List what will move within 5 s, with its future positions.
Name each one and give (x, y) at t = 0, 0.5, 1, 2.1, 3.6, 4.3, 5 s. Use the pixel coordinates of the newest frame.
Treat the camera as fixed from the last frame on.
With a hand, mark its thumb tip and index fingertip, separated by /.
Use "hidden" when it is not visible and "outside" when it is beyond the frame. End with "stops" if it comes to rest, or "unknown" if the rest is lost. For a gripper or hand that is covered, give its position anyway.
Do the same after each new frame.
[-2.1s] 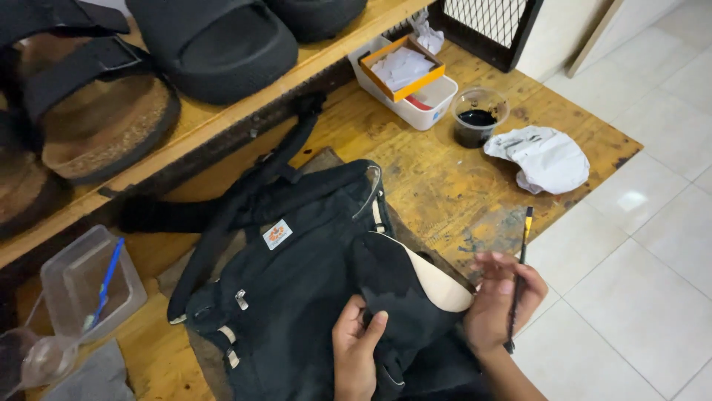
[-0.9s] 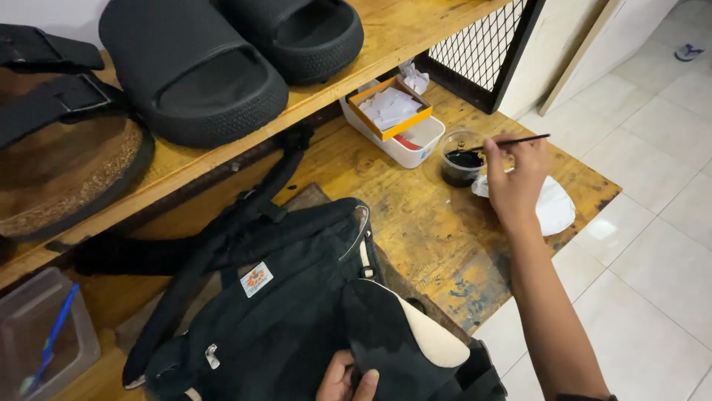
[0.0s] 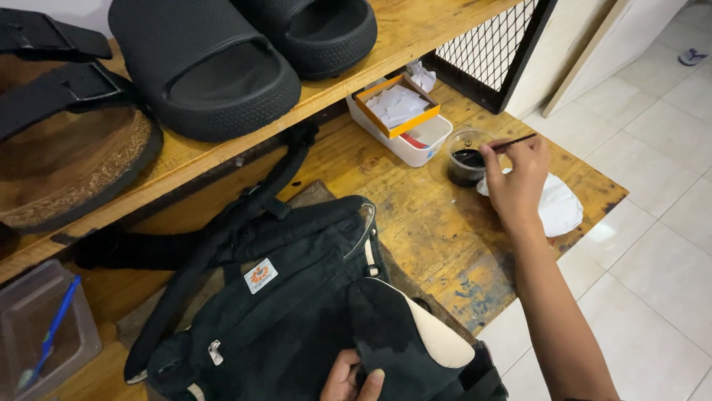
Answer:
thin black paintbrush with gold ferrule: (503, 145) (486, 268) (469, 395) (460, 391) (458, 390) (460, 388) (464, 388)
right hand: (483, 145)/(487, 149) (570, 296)/(574, 302) outside outside/(460, 393) outside/(455, 397) outside/(461, 396) (472, 397)/(471, 391)

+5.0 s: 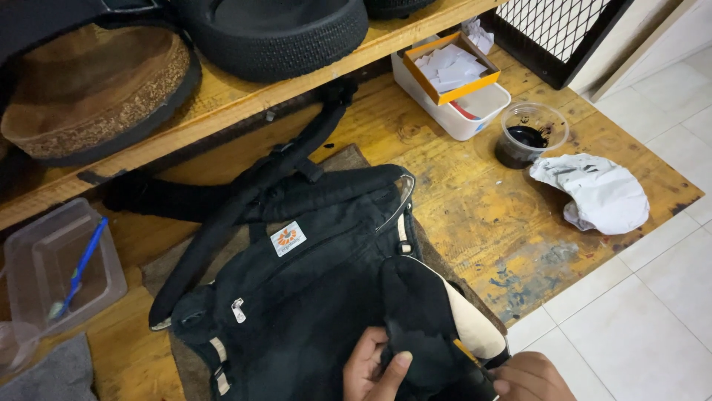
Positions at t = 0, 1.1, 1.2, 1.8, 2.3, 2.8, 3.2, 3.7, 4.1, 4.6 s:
thin black paintbrush with gold ferrule: (488, 376) (614, 363) (673, 339) (627, 121) (609, 121) (575, 118) (569, 116) (572, 116) (624, 133) (542, 337)
left hand: (409, 351)/(406, 343) (411, 353)/(409, 343) (411, 355)/(408, 348) (415, 349)/(411, 344) (412, 349)/(410, 344) (415, 350)/(410, 343) (415, 350)/(411, 341) (413, 350)/(409, 345) (411, 352)/(409, 346) (415, 358)/(412, 356)
right hand: (496, 387)/(495, 380) (639, 375)/(604, 350) (652, 315)/(628, 309) (618, 107)/(592, 116) (593, 113)/(570, 128) (558, 118)/(550, 128) (552, 119)/(542, 133) (552, 116)/(543, 126) (597, 123)/(577, 129) (499, 338)/(476, 328)

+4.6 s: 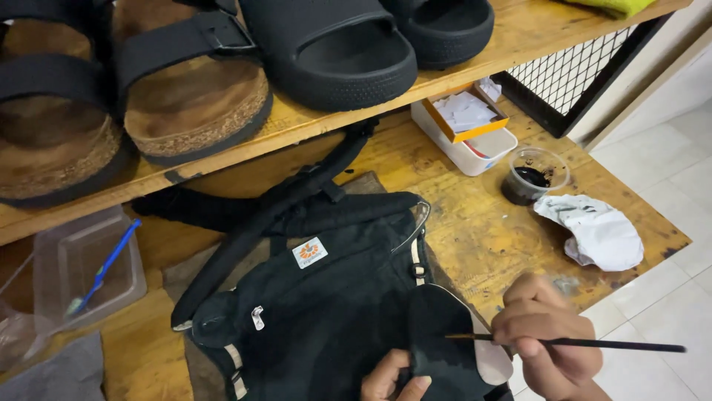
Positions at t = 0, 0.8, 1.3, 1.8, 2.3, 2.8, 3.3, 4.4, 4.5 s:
thin black paintbrush with gold ferrule: (562, 342) (540, 352) (535, 348) (533, 354) (524, 367) (545, 355) (523, 352) (516, 371) (530, 367)
right hand: (523, 341)/(499, 335) (499, 340)/(480, 347) (495, 339)/(480, 346) (491, 346)/(473, 348) (484, 362)/(464, 362) (502, 354)/(477, 354) (483, 353)/(464, 356) (478, 363)/(462, 363) (489, 354)/(470, 354)

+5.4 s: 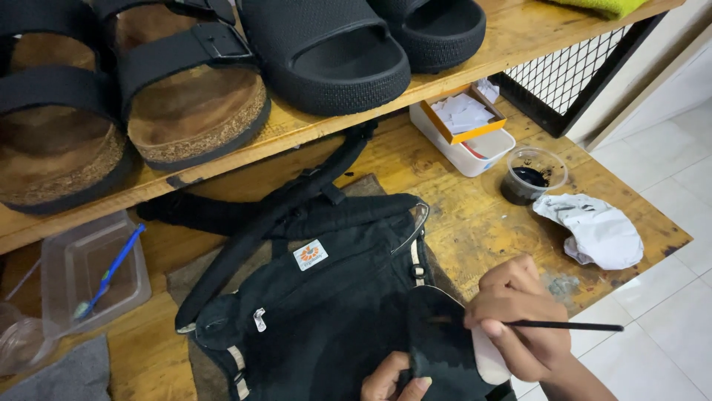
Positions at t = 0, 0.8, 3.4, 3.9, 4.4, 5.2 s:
thin black paintbrush with gold ferrule: (523, 323) (533, 324) (623, 169) outside outside outside
left hand: (428, 375)/(424, 379) (429, 375)/(423, 380) (419, 373)/(417, 368) (419, 377)/(414, 374) (419, 372)/(415, 368) (420, 377)/(405, 348)
right hand: (490, 316)/(467, 322) (495, 311)/(478, 312) (606, 158)/(586, 171) outside outside outside

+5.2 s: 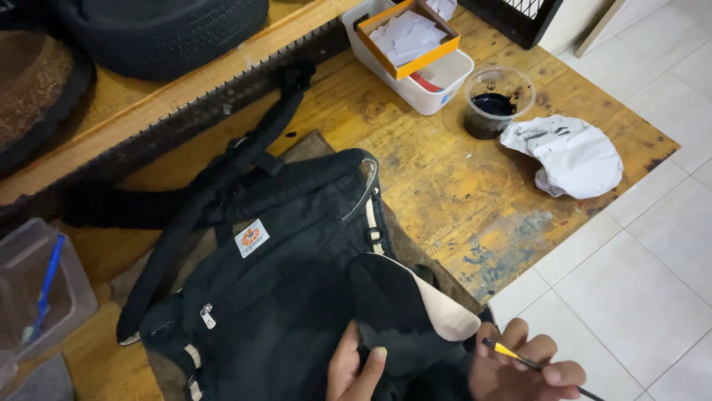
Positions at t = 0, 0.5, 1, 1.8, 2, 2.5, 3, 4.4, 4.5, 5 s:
thin black paintbrush with gold ferrule: (542, 369) (532, 360) (526, 352) (521, 368) (519, 379) (500, 387) (489, 383) (478, 400) outside (468, 391)
black baby carrier with cream lining: (298, 287) (301, 289) (294, 292) (291, 300) (291, 300) (290, 296) stops
left hand: (383, 349)/(371, 317) (377, 348)/(380, 312) (372, 342)/(379, 299) (380, 343)/(389, 300) (376, 341)/(390, 301) (372, 339)/(387, 300) stops
right hand: (567, 390)/(541, 378) (550, 369)/(525, 363) (550, 368)/(526, 366) (541, 372)/(522, 378) (541, 384)/(514, 387) outside/(501, 397) outside/(495, 397) outside outside outside

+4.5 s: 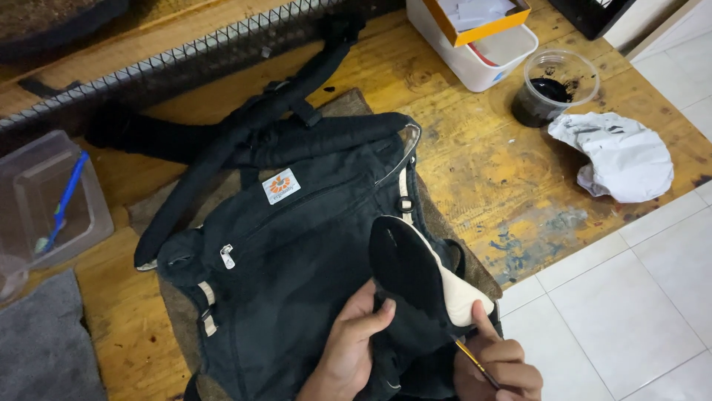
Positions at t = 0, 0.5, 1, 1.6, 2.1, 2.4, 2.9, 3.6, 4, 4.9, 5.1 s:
thin black paintbrush with gold ferrule: (489, 378) (488, 365) (486, 366) (492, 371) (492, 369) (487, 362) (493, 367) (487, 369) (489, 370) (495, 370) (489, 368)
right hand: (506, 387)/(493, 392) (496, 377)/(496, 381) (497, 379)/(492, 381) (509, 386)/(500, 387) (507, 382)/(501, 383) (505, 381)/(497, 377) (513, 387)/(502, 385) (499, 382)/(493, 383) (503, 383)/(496, 383) (520, 385)/(507, 385) (519, 392)/(501, 384)

